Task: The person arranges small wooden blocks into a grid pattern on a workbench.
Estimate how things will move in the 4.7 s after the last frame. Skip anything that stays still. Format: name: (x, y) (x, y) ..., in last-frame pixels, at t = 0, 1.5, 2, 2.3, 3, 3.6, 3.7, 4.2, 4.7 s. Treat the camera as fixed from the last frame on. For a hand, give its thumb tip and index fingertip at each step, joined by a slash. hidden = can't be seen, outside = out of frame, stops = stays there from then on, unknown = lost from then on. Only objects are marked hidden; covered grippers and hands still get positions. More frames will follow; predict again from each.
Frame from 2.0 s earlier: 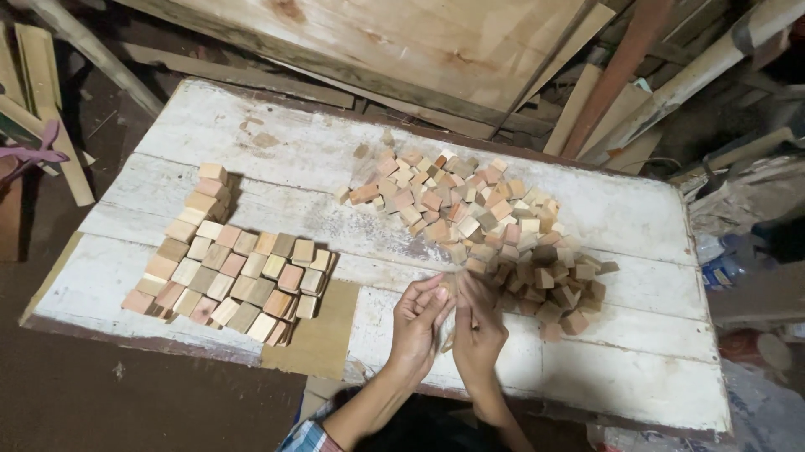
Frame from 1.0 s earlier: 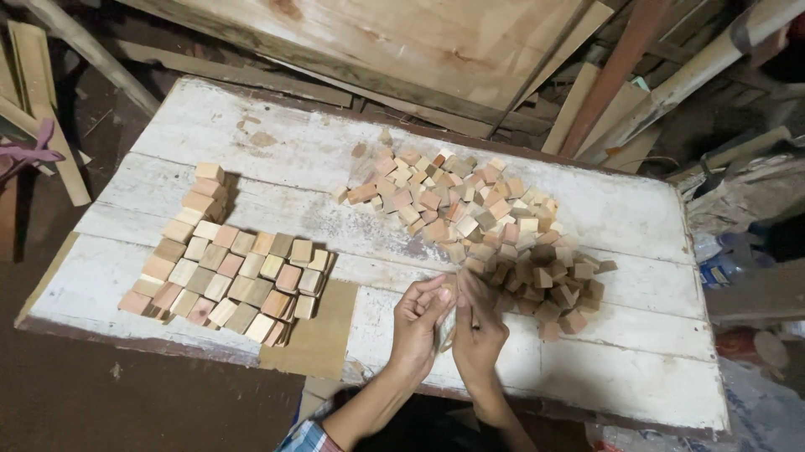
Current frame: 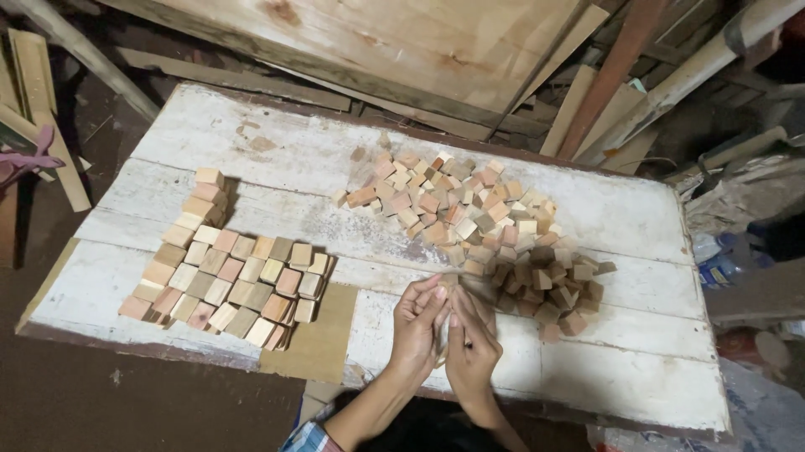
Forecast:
folded brown sandpaper: (458, 314) (465, 307) (461, 309) (459, 312) (462, 310) (456, 316) (455, 315) (454, 317) (436, 319)
grey-tan wooden cube: (448, 285) (452, 289) (450, 287) (448, 284) (449, 288) (444, 284) (444, 284) (442, 287) (412, 300)
left hand: (442, 295)/(443, 278) (450, 306)/(447, 283) (447, 303)/(446, 281) (445, 301)/(443, 277) (447, 303)/(445, 281) (440, 300)/(439, 279) (442, 301)/(440, 279) (439, 303)/(439, 282) (406, 316)/(403, 297)
right hand: (449, 316)/(452, 295) (464, 302)/(465, 282) (454, 311)/(456, 289) (455, 313)/(452, 291) (458, 308)/(462, 286) (449, 320)/(446, 299) (452, 316)/(451, 294) (448, 316)/(445, 294) (444, 308)/(432, 286)

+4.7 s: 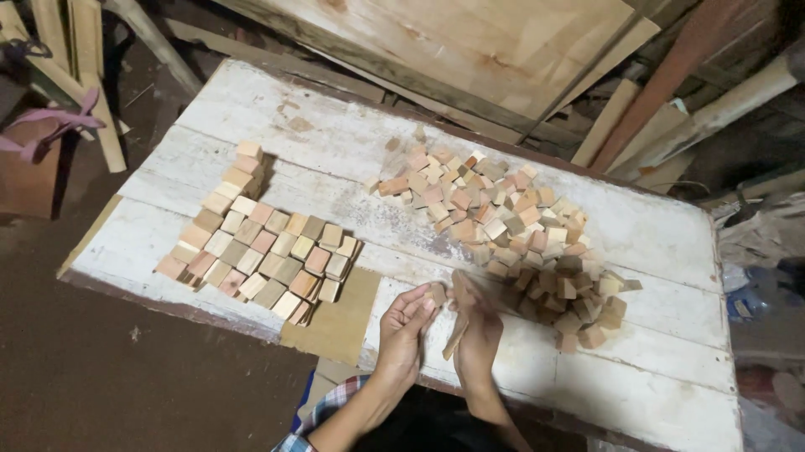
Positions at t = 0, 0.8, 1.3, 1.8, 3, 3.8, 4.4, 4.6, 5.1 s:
folded brown sandpaper: (460, 314) (344, 307) (452, 291) (497, 277) (469, 302) (467, 302) stops
grey-tan wooden cube: (436, 293) (327, 304) (329, 290) stops
pale cream wooden cube: (479, 255) hidden hidden (482, 255) (453, 269) stops
left hand: (431, 307)/(429, 288) (325, 313)/(320, 298) (404, 311)/(407, 294) (484, 268)/(474, 253) (450, 280)/(454, 268) (451, 281)/(454, 267) (445, 278)/(450, 266) (448, 281)/(449, 265) (449, 284)/(449, 263)
right hand: (470, 303)/(459, 281) (349, 284)/(343, 267) (469, 275)/(460, 267) (503, 262)/(503, 253) (464, 296)/(464, 271) (466, 298)/(466, 276) (455, 298)/(455, 275) (458, 289)/(458, 267) (465, 288)/(466, 265)

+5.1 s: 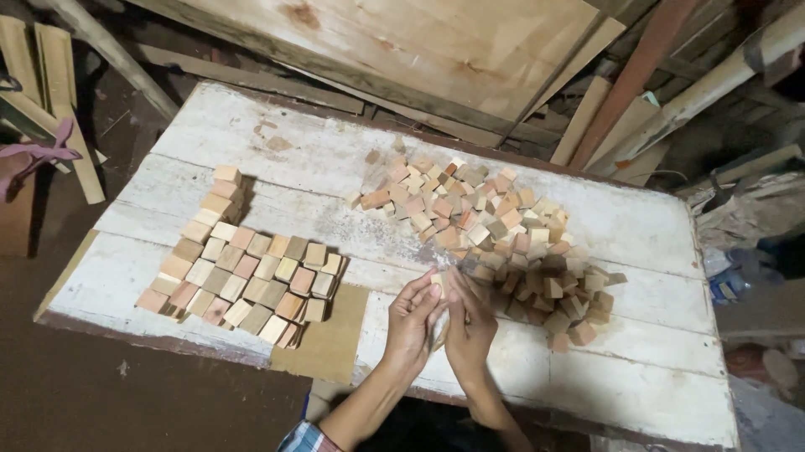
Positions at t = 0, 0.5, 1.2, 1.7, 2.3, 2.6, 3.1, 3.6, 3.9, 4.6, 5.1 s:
folded brown sandpaper: (450, 306) (449, 313) (452, 307) (452, 316) (466, 319) (459, 317) (454, 294) (458, 296) (463, 294) (461, 312) (458, 300)
left hand: (436, 293)/(436, 272) (434, 292)/(435, 272) (438, 294)/(439, 274) (433, 292)/(437, 277) (452, 309)/(440, 271) (442, 298)/(440, 278) (432, 275)/(427, 260) (441, 286)/(443, 270) (448, 286)/(449, 270) (439, 281)/(442, 270) (441, 284)/(441, 274)
right hand: (451, 296)/(451, 274) (444, 305)/(444, 282) (452, 299)/(453, 273) (447, 313)/(445, 291) (462, 301)/(454, 279) (452, 306)/(450, 285) (444, 280)/(441, 260) (452, 286)/(449, 264) (462, 293)/(459, 264) (449, 310)/(447, 288) (454, 289)/(451, 269)

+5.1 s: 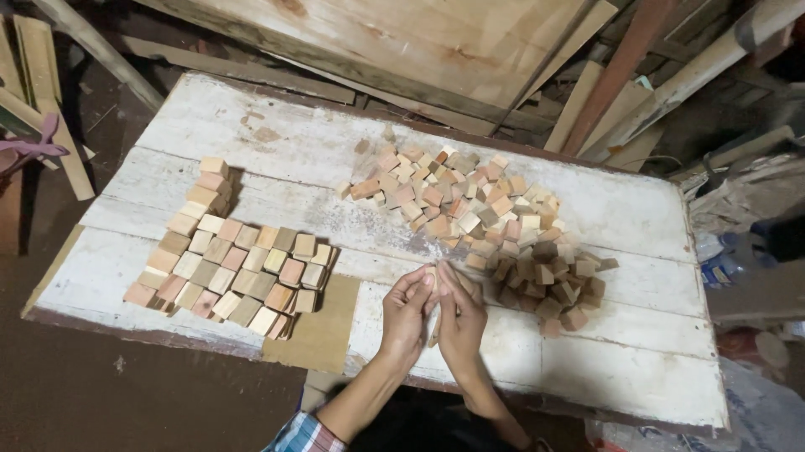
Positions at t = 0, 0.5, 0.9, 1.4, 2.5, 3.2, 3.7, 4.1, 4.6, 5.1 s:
folded brown sandpaper: (445, 296) (445, 304) (442, 301) (433, 306) (365, 314) (474, 286) (447, 283) (436, 284) (446, 283) (450, 294)
pale cream wooden cube: (431, 276) (428, 279) (427, 281) (406, 294) (309, 298) stops
light tan wooden cube: hidden hidden hidden hidden hidden (464, 259) (428, 265) (413, 253) (429, 265) (429, 265)
left hand: (429, 280)/(428, 269) (425, 286)/(429, 277) (424, 291)/(426, 278) (406, 306)/(394, 287) (353, 345)/(343, 318) (469, 265)/(466, 249) (427, 269)/(423, 257) (412, 257)/(409, 244) (428, 268)/(424, 253) (430, 270)/(429, 255)
right hand: (441, 285)/(438, 265) (438, 301)/(438, 275) (437, 294)/(435, 273) (444, 295)/(431, 284) (368, 295)/(361, 270) (481, 271)/(474, 257) (442, 273)/(441, 253) (425, 276)/(422, 256) (443, 268)/(439, 249) (441, 284)/(439, 263)

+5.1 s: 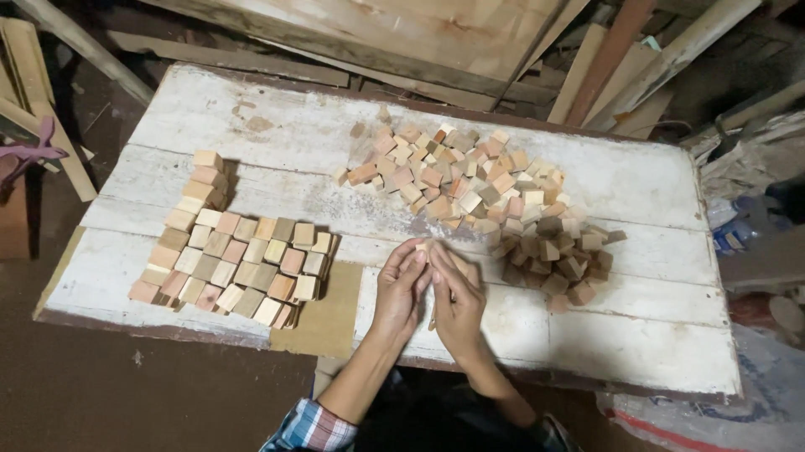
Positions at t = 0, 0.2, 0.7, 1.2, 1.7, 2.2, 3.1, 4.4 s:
folded brown sandpaper: (443, 279) (442, 279) (449, 275) (444, 286) (450, 273) (450, 285) (446, 288) (458, 294)
light tan wooden cube: (423, 250) (424, 250) (431, 255) (425, 249) (431, 256) (431, 257) (432, 255) (442, 263)
left hand: (423, 255)/(421, 240) (424, 258)/(423, 243) (430, 258)/(429, 244) (423, 254)/(421, 240) (429, 263)/(430, 246) (428, 265)/(428, 246) (431, 264)/(430, 247) (436, 274)/(437, 255)
right hand: (434, 269)/(430, 248) (434, 266)/(430, 245) (444, 264)/(440, 245) (432, 276)/(429, 255) (443, 265)/(443, 240) (440, 278)/(442, 254) (438, 280)/(436, 258) (448, 290)/(446, 266)

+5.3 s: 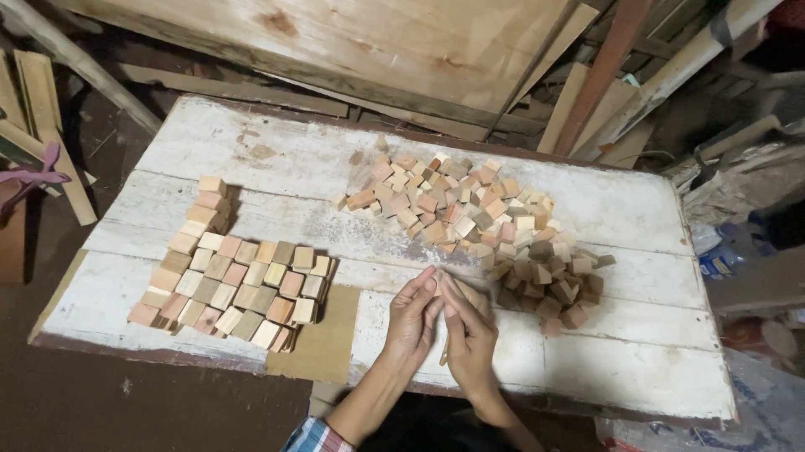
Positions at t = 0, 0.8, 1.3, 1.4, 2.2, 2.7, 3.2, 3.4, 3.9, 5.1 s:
folded brown sandpaper: (454, 311) (452, 309) (436, 318) (434, 315) (364, 301) (337, 284) (453, 263) (452, 250) (463, 286) (452, 287)
light tan wooden cube: (436, 277) (437, 285) (422, 288) (419, 292) (333, 291) (309, 282) stops
peach wooden cube: (434, 232) (434, 232) (434, 232) (434, 232) (434, 232) (434, 232) (434, 232) (432, 234) (442, 252) (430, 270)
left hand: (431, 285)/(435, 271) (428, 290)/(432, 275) (413, 291)/(418, 278) (409, 296)/(413, 282) (326, 306)/(323, 300) (316, 289)/(289, 286) (434, 269)/(429, 248) (436, 256)/(428, 241) (441, 261)/(433, 252) (427, 273)/(426, 262)
right hand: (444, 308)/(438, 284) (444, 301)/(441, 280) (427, 314)/(421, 292) (426, 309)/(421, 286) (368, 287)/(359, 261) (339, 269)/(332, 249) (463, 245)/(466, 232) (456, 247)/(454, 223) (471, 269)/(465, 248) (447, 298)/(440, 273)

